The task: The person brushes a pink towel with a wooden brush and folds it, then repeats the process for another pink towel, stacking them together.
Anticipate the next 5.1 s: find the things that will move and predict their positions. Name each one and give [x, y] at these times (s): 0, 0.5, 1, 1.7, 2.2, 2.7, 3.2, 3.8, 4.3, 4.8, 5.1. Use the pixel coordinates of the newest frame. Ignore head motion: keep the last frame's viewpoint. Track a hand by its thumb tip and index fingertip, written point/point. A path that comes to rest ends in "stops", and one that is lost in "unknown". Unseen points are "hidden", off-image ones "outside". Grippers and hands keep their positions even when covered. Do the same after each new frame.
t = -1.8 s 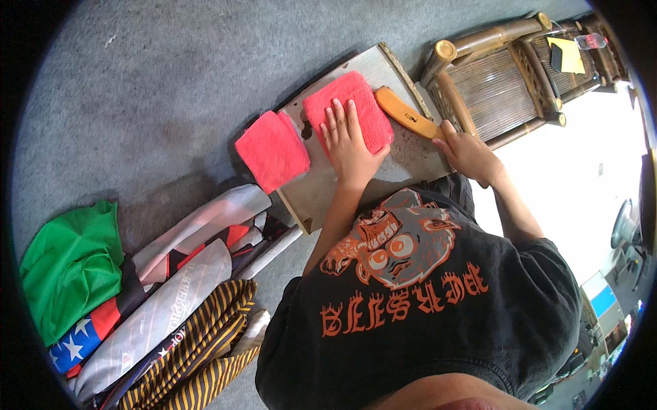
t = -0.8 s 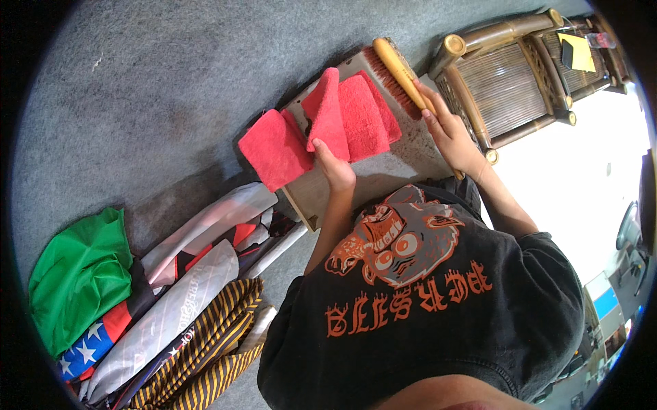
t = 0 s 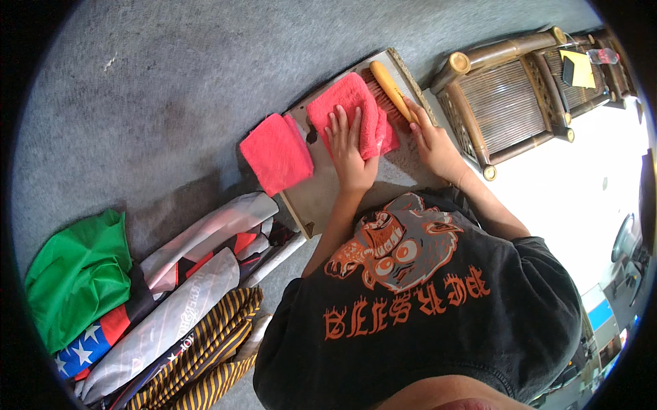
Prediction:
wooden brush: [393, 94] [390, 91] [384, 98] [384, 87] [384, 90] [396, 77] [377, 96] [388, 87] [370, 121] [420, 64] [412, 80]
thick folded pink towel: [352, 117] [347, 115] [346, 114] [352, 109] [353, 111] [355, 113] [355, 116] [360, 113] [361, 108] [352, 113] [366, 122]
left hand: [378, 140]/[356, 109] [329, 139]/[320, 122] [350, 136]/[328, 113] [402, 136]/[363, 97] [395, 136]/[365, 100] [322, 134]/[319, 128] [340, 125]/[333, 115] [350, 122]/[343, 108] [352, 122]/[339, 108] [346, 130]/[315, 116] [377, 156]/[339, 131]
right hand: [414, 125]/[410, 98] [412, 121]/[407, 95] [410, 133]/[400, 104] [419, 130]/[406, 99] [413, 122]/[402, 95] [422, 118]/[412, 87] [415, 128]/[399, 102] [424, 118]/[412, 91] [412, 146]/[392, 127] [436, 105]/[441, 74] [399, 138]/[408, 104]

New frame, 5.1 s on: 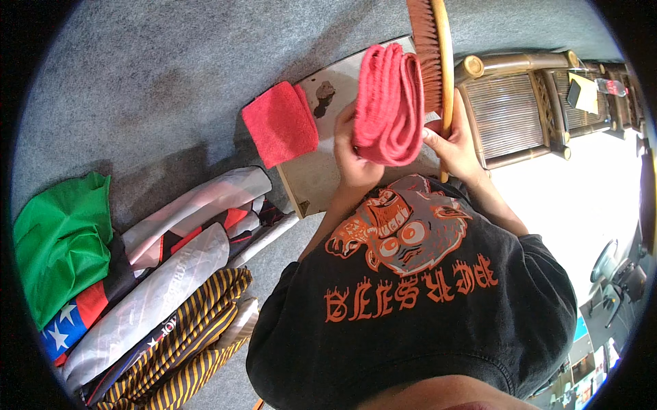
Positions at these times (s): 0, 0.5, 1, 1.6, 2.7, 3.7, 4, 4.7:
wooden brush: [439, 72] [406, 66] [416, 60] [416, 59] [364, 90] [401, 71] [416, 56] [361, 125]
thick folded pink towel: [389, 105] [382, 105] [388, 100] [384, 106] [388, 91] [358, 112] [353, 105] [267, 125]
left hand: [395, 140]/[360, 109] [390, 127]/[364, 107] [374, 113]/[368, 91] [369, 123]/[368, 104] [374, 131]/[356, 103] [336, 140]/[331, 109] [331, 140]/[325, 111] [249, 168]/[253, 139]
right hand: [419, 126]/[431, 95] [394, 152]/[412, 90] [407, 126]/[420, 90] [407, 131]/[423, 90] [402, 139]/[388, 111] [439, 113]/[422, 89] [446, 102]/[432, 76] [400, 143]/[375, 126]

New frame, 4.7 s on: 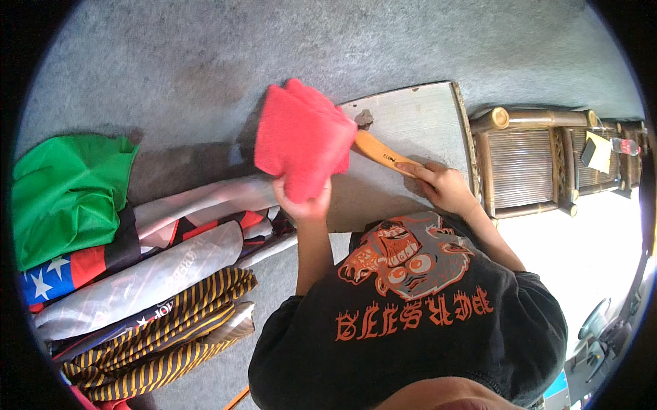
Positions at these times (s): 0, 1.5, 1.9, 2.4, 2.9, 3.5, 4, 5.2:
wooden brush: [391, 158] [393, 145] [395, 142] [394, 143] [393, 142] [394, 143] [342, 191] [405, 115]
thick folded pink towel: [305, 139] [298, 143] [298, 142] [299, 140] [296, 140] [308, 150] [346, 151] [355, 160]
left hand: [279, 176]/[288, 150] [298, 166]/[312, 163] [296, 160]/[316, 160] [296, 168]/[303, 150] [289, 164]/[303, 149] [300, 168]/[312, 158] [332, 184]/[332, 173] [338, 175]/[339, 165]
right hand: [423, 181]/[405, 161] [421, 174]/[411, 150] [421, 174]/[414, 152] [420, 174]/[412, 150] [421, 174]/[414, 152] [424, 171]/[412, 148] [398, 208]/[374, 198] [435, 157]/[425, 134]

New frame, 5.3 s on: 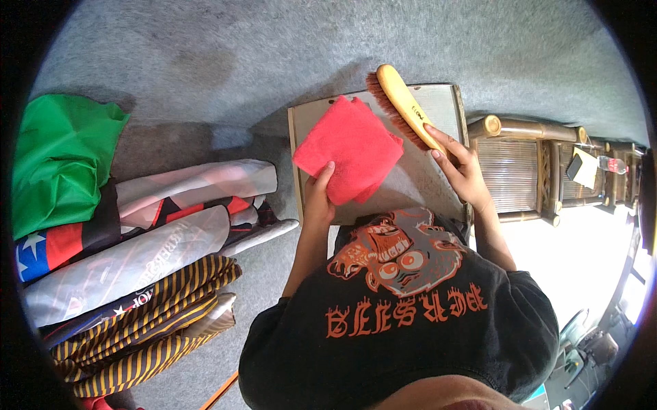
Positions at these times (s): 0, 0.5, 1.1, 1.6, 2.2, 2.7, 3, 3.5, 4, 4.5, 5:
wooden brush: [410, 110] [412, 113] [414, 117] [439, 99] [414, 148] [473, 109] [453, 114] [444, 119] [449, 128] [440, 135] [427, 134]
thick folded pink towel: [348, 150] [287, 141] [326, 128] [380, 148] [408, 155] [404, 154] [404, 152] [400, 151] [401, 160] [392, 164] [390, 166]
folded pink towel: hidden [336, 136] [314, 143] stops
left hand: [329, 163]/[330, 154] [280, 157]/[287, 152] [322, 157]/[297, 151] [367, 175]/[351, 161] [395, 189]/[402, 166] [381, 177]/[377, 155] [430, 175]/[405, 128] [424, 177]/[412, 127] [424, 183]/[421, 140] [404, 184]/[415, 160] [403, 196]/[410, 179]

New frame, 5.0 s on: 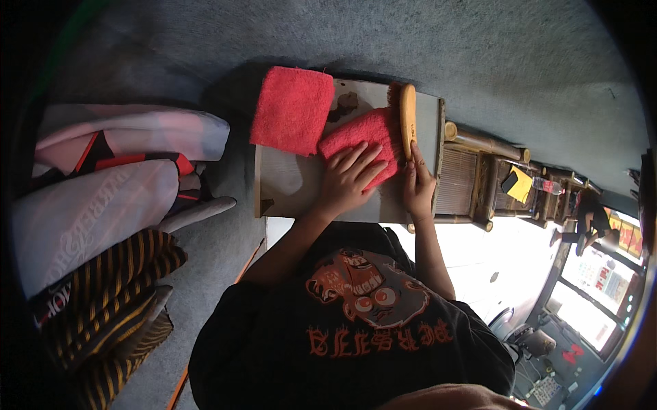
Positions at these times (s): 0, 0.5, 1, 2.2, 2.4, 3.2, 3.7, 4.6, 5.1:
wooden brush: [408, 123] [413, 124] [429, 138] [441, 157] [407, 155] [360, 137] [438, 125] [407, 132] [405, 130]
left hand: [372, 180]/[385, 162] [374, 183]/[388, 164] [372, 182]/[384, 174] [369, 180]/[380, 174] [367, 180]/[381, 173] [372, 181]/[379, 168] [369, 179]/[383, 169] [358, 176]/[370, 161] [357, 176]/[367, 154]
right hand: [411, 162]/[413, 143] [413, 163]/[417, 142] [428, 178]/[433, 158] [432, 192]/[443, 173] [408, 195]/[413, 173] [373, 183]/[373, 160] [436, 158]/[439, 141] [412, 165]/[414, 144] [410, 165]/[412, 144]

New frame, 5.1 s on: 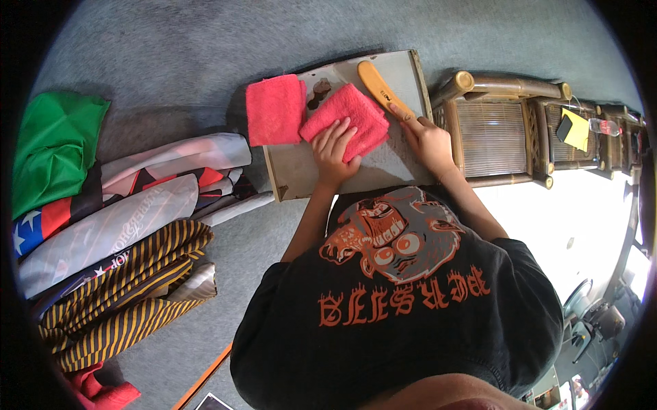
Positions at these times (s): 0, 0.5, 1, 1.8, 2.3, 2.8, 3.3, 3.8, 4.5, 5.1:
wooden brush: [385, 94] [385, 95] [384, 94] [377, 83] [377, 78] [382, 73] [381, 62] [378, 62] [379, 69] [400, 35]
thick folded pink towel: [346, 123] [345, 125] [346, 119] [350, 123] [349, 121] [351, 110] [349, 101] [350, 102] [312, 89] [302, 92]
left hand: [354, 150]/[354, 128] [378, 146]/[355, 109] [373, 134]/[352, 104] [377, 128]/[360, 105] [382, 131]/[360, 105] [376, 114]/[363, 94] [369, 107]/[361, 83] [370, 112]/[360, 86] [282, 97]/[283, 78] [286, 98]/[275, 84]
right hand: [404, 127]/[395, 106] [406, 128]/[395, 107] [407, 126]/[398, 106] [396, 123]/[387, 93] [397, 121]/[387, 91] [402, 117]/[393, 89] [402, 105]/[392, 75] [400, 101]/[389, 77] [400, 102]/[388, 76] [418, 90]/[412, 65]

